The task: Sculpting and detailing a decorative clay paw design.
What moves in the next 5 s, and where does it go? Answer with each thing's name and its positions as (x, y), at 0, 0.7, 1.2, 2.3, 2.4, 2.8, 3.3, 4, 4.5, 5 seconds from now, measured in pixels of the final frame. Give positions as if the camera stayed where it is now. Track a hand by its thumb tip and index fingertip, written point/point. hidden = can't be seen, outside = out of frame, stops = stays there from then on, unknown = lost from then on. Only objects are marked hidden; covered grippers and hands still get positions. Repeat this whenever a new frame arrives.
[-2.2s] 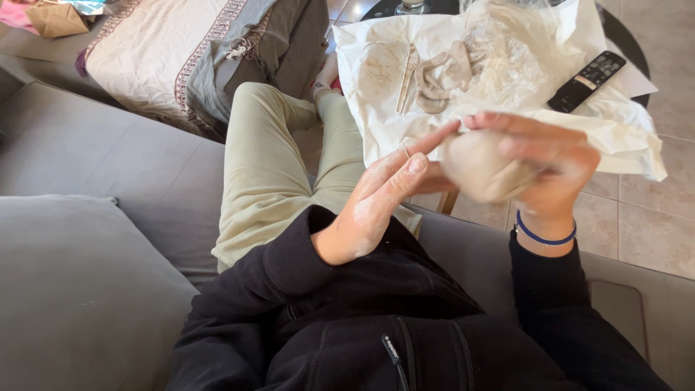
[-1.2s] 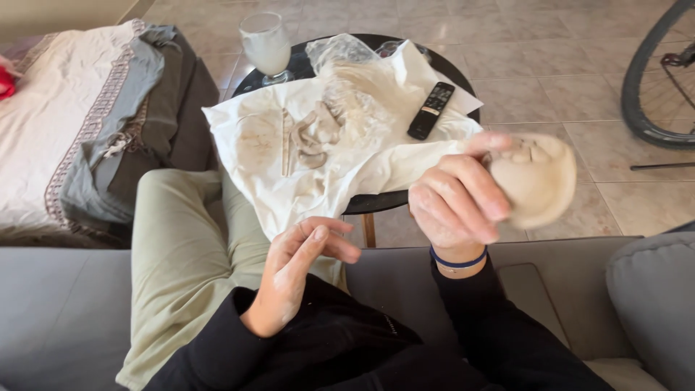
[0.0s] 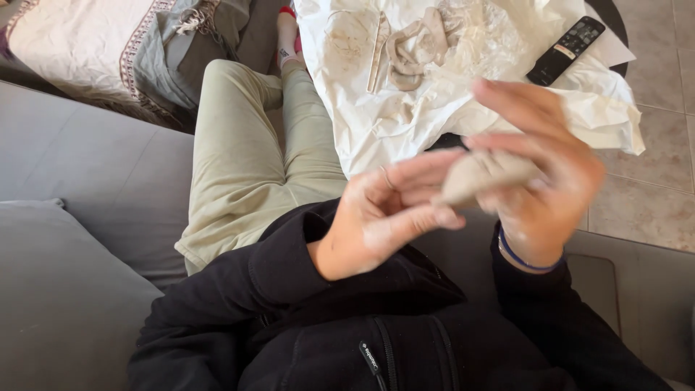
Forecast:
small clay bowl with paw design: (486, 177) (447, 196) (453, 219) (445, 191) (441, 184) (432, 185) (408, 184) (424, 206) (434, 215) (431, 211)
left hand: (441, 213)/(455, 159) (437, 214)/(447, 165) (446, 218)/(458, 193) (440, 204)/(443, 168) (440, 200)/(442, 159) (441, 199)/(437, 133) (413, 191)/(409, 148) (438, 208)/(436, 170) (438, 218)/(443, 180) (415, 219)/(443, 181)
right hand: (480, 196)/(475, 131) (467, 216)/(481, 194) (438, 243)/(476, 221) (474, 208)/(482, 185) (470, 189)/(473, 165) (463, 183)/(455, 149) (461, 227)/(463, 175) (418, 244)/(428, 229) (428, 251)/(446, 223) (439, 237)/(453, 213)

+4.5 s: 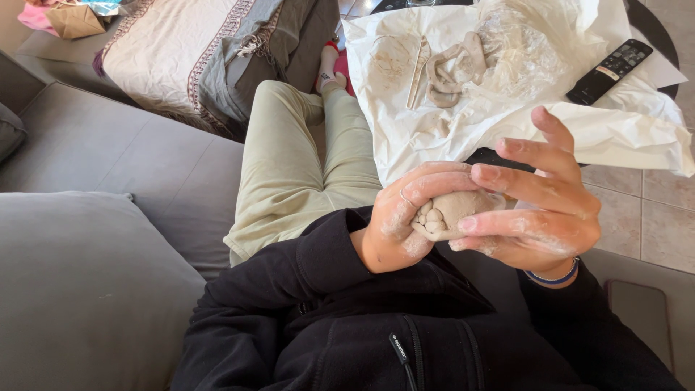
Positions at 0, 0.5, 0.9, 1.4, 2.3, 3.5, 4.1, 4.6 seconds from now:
small clay bowl with paw design: (456, 215) (453, 212) (451, 211) (450, 207) (449, 212) (447, 209) (453, 214) (461, 229)
left hand: (460, 220)/(466, 183) (438, 220)/(466, 184) (439, 218)/(465, 185) (441, 218)/(465, 179) (460, 212)/(463, 179) (438, 209)/(461, 180) (450, 212)/(471, 184) (473, 231)/(472, 184)
right hand: (448, 249)/(468, 223) (460, 235)/(474, 214) (478, 219)/(489, 200) (480, 226)/(497, 196) (450, 224)/(460, 210) (469, 217)/(479, 204) (486, 215)/(490, 203) (488, 230)/(496, 185)

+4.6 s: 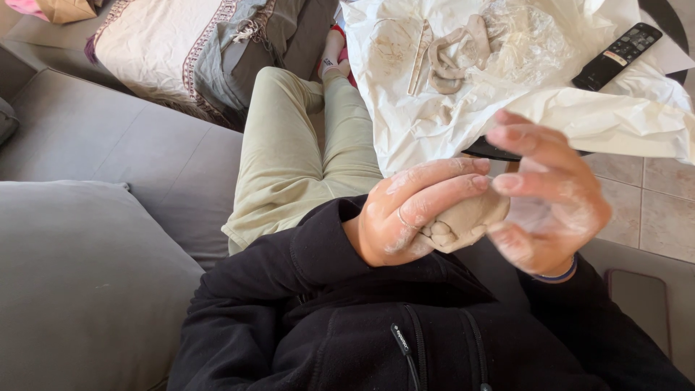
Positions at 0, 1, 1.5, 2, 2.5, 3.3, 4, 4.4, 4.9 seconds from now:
small clay bowl with paw design: (465, 220) (470, 235) (469, 250) (462, 200) (495, 165) (444, 112) (463, 117) (482, 147) (469, 153)
left hand: (478, 223)/(478, 174) (485, 238)/(480, 195) (472, 259)/(480, 215) (445, 205)/(460, 150) (470, 190)/(488, 132) (427, 148)/(422, 97) (413, 140)/(438, 106) (459, 184)/(459, 92) (462, 191)/(457, 142)
right hand: (493, 222)/(502, 174) (547, 186)/(558, 117) (519, 202)/(513, 125) (463, 252)/(484, 165) (514, 142)/(510, 123) (443, 186)/(449, 125) (456, 146)/(469, 133) (490, 169)/(495, 131) (485, 162)/(486, 135)

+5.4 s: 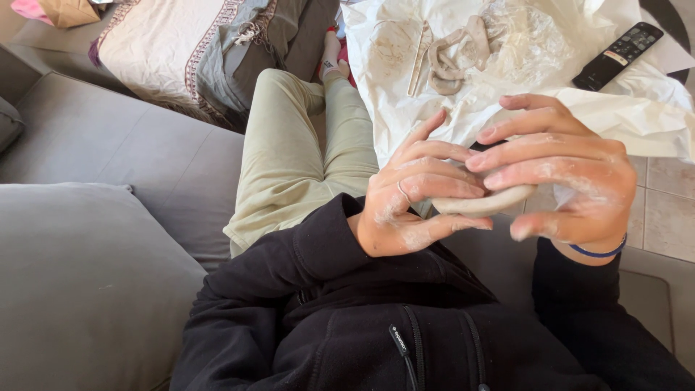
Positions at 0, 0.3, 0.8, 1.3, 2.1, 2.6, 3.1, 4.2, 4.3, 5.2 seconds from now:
small clay bowl with paw design: (483, 199) (487, 192) (483, 188) (481, 189) (476, 183) (474, 160) (471, 144) (468, 151) (469, 153) (475, 161)
left hand: (481, 229)/(473, 192) (483, 222)/(472, 184) (481, 218)/(474, 182) (480, 219)/(471, 181) (472, 216)/(468, 178) (464, 185)/(462, 142) (450, 175)/(470, 151) (439, 183)/(445, 146) (442, 183)/(448, 145) (450, 192)/(457, 148)
right hand: (508, 239)/(493, 174) (490, 235)/(501, 178) (493, 234)/(504, 179) (495, 234)/(504, 182) (495, 219)/(498, 176) (485, 182)/(502, 152) (491, 172)/(502, 153) (484, 200)/(495, 154) (490, 182)/(493, 147) (492, 178)/(489, 150)

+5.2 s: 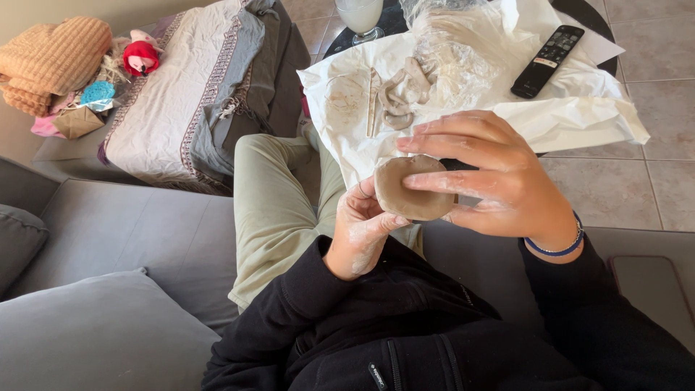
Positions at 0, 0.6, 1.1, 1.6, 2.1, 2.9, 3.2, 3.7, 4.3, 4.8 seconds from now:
small clay bowl with paw design: (415, 188) (411, 184) (400, 167) (405, 174) (394, 165) (444, 237) (440, 240) (441, 240) (436, 236) (420, 217)
left hand: (405, 218)/(405, 177) (401, 213)/(400, 181) (390, 194)/(393, 165) (399, 201)/(397, 162) (380, 191)/(393, 165) (407, 259)/(432, 206) (400, 261)/(430, 208) (400, 262)/(433, 208) (404, 258)/(431, 204) (383, 245)/(409, 185)
right hand: (429, 202)/(410, 181) (420, 203)/(422, 189) (407, 205)/(392, 161) (418, 193)/(412, 177) (411, 218)/(408, 170) (542, 294)/(448, 204) (580, 304)/(468, 206) (577, 301)/(462, 202) (565, 247)/(448, 182) (554, 230)/(442, 166)

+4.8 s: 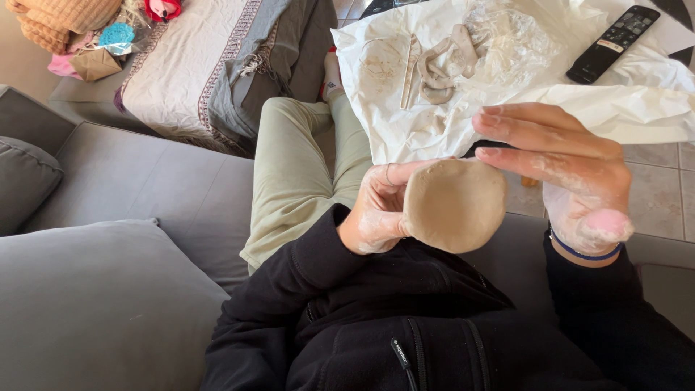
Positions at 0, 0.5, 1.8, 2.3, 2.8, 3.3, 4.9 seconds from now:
small clay bowl with paw design: (455, 205) (454, 190) (478, 192) (479, 211) (482, 218) (485, 220) hidden
left hand: (414, 230)/(444, 171) (432, 222)/(429, 158) (458, 221)/(468, 165) (458, 236)/(474, 181) (457, 240)/(475, 188) (456, 240)/(476, 190) unknown
right hand: (629, 232)/(489, 153) (630, 173)/(475, 140) (522, 251)/(468, 183) (490, 272)/(482, 182) (545, 260)/(507, 172) (543, 258)/(480, 180) (480, 254)/(481, 247)

